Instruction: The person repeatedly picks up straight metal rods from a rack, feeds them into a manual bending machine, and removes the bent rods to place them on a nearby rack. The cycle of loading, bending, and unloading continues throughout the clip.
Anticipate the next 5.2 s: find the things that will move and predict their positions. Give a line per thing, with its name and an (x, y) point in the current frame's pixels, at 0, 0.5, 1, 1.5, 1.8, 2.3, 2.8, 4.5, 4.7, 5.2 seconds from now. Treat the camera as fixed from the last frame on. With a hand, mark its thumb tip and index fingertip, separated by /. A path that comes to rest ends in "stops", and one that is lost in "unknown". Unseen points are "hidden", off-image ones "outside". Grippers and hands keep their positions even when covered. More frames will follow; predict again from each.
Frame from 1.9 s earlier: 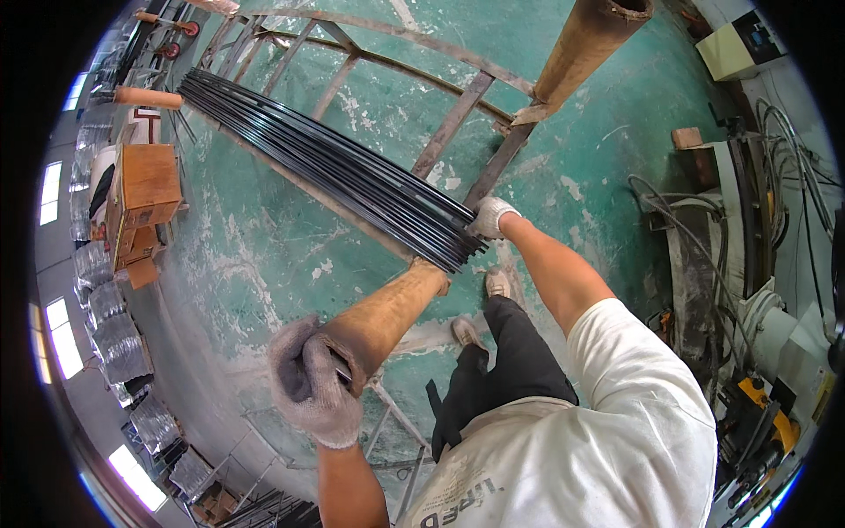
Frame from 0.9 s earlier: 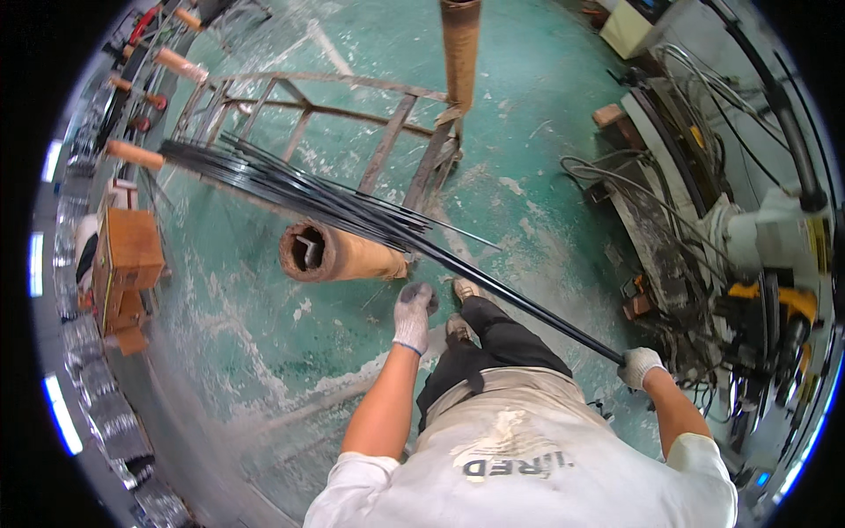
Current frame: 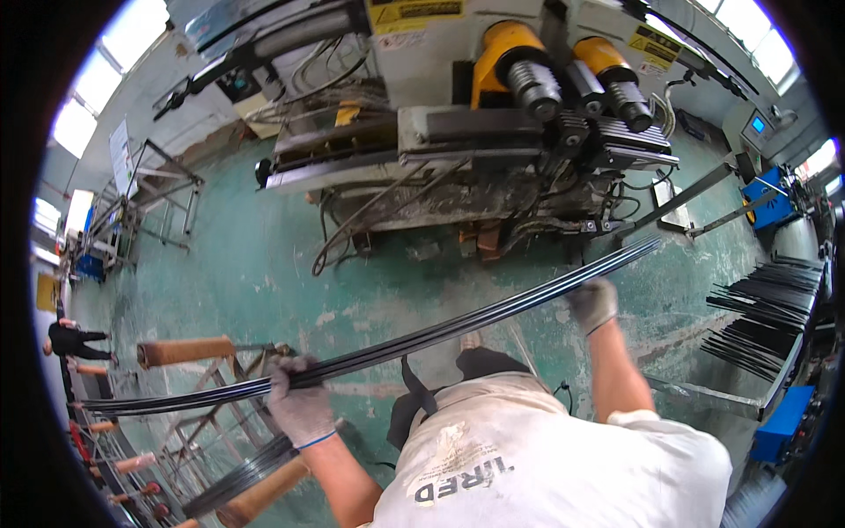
bundle of black metal rods: (422, 338) (472, 199) (502, 141) (511, 142) (496, 141) (487, 138) (457, 136) (441, 158) (457, 168) (481, 204)
left hand: (269, 366)/(275, 359) (212, 210)/(232, 198) (317, 153)/(329, 149) (311, 137)/(326, 130) (291, 146)/(301, 139) (301, 146)/(313, 138) (360, 133)/(373, 130) (209, 190)/(210, 182) (194, 197)/(206, 185) (311, 214)/(326, 203)
right hand: (589, 282)/(584, 275) (609, 195)/(603, 192) (597, 127)/(588, 124) (590, 140)/(586, 133) (594, 135)/(584, 132) (605, 169)/(599, 167) (563, 188)/(568, 193) (519, 272)/(522, 274) (504, 259)/(506, 266) (545, 244)/(549, 247)

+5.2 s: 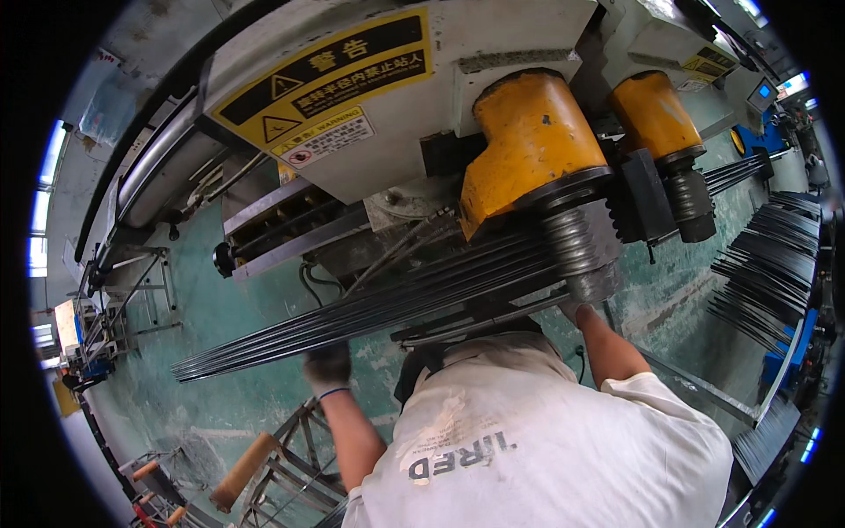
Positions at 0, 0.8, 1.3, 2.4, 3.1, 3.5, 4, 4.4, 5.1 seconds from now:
bundle of black metal rods: (482, 271) (498, 232) (515, 244) (644, 272) (641, 274) (638, 272) (637, 270) (631, 260) (627, 250)
left hand: (302, 342)/(312, 325) (332, 334)/(340, 319) (243, 346)/(261, 310) unknown
right hand: (555, 288)/(558, 285) (576, 284)/(581, 272) (647, 212)/(631, 199) (641, 185)/(634, 172) (645, 189)/(641, 173) (639, 186)/(637, 172) (637, 185)/(634, 173) (627, 185)/(620, 173) (617, 190)/(609, 178)

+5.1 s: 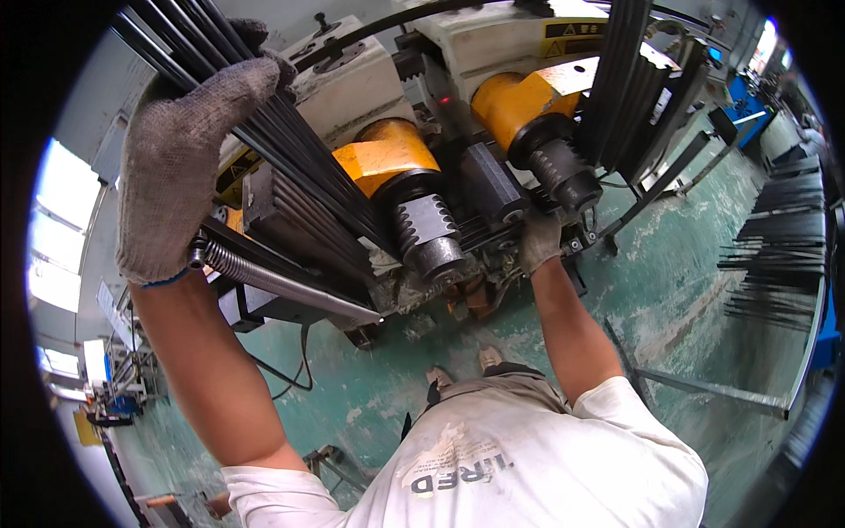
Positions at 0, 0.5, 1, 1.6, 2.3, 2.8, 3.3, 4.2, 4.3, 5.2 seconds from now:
bundle of black metal rods: (482, 235) (480, 227) (499, 323) outside hidden hidden hidden hidden hidden hidden
left hand: (244, 109)/(273, 75) (224, 117)/(263, 83) (231, 311)/(227, 304) outside unknown
right hand: (525, 198)/(517, 190) (529, 201)/(521, 193) (563, 233)/(542, 229) (363, 500)/(362, 478) unknown

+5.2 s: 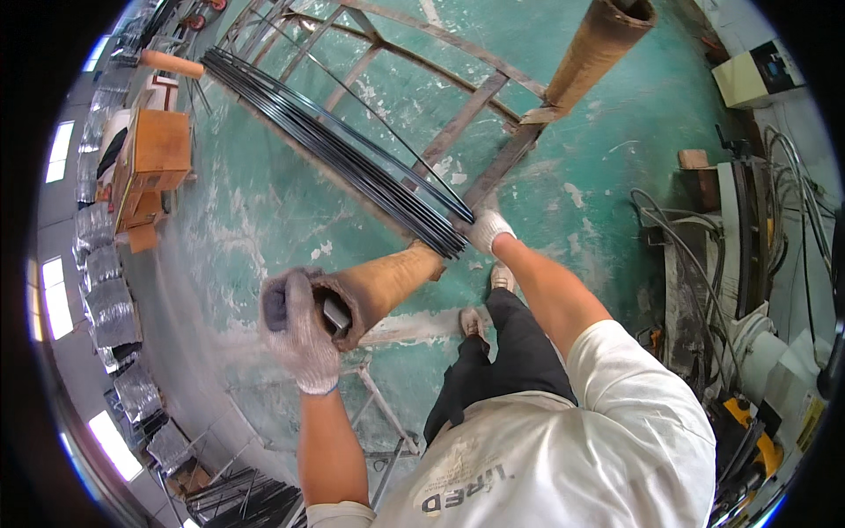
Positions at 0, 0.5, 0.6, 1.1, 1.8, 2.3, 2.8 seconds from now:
bundle of black metal rods: (370, 148) (418, 207) (437, 237) (540, 396) (697, 464) (728, 474) (740, 453)
left hand: (296, 277)/(303, 275) (324, 339)/(333, 332) (372, 347)/(378, 346) (503, 323)/(511, 335) (753, 437)/(756, 425) (812, 350)/(808, 350) (790, 303)/(788, 309)
right hand: (456, 225)/(469, 222) (571, 388)/(580, 380) (550, 381)/(563, 374) (591, 475)/(597, 477) (671, 478)/(677, 472) (705, 505)/(703, 501) (719, 499)/(724, 490)

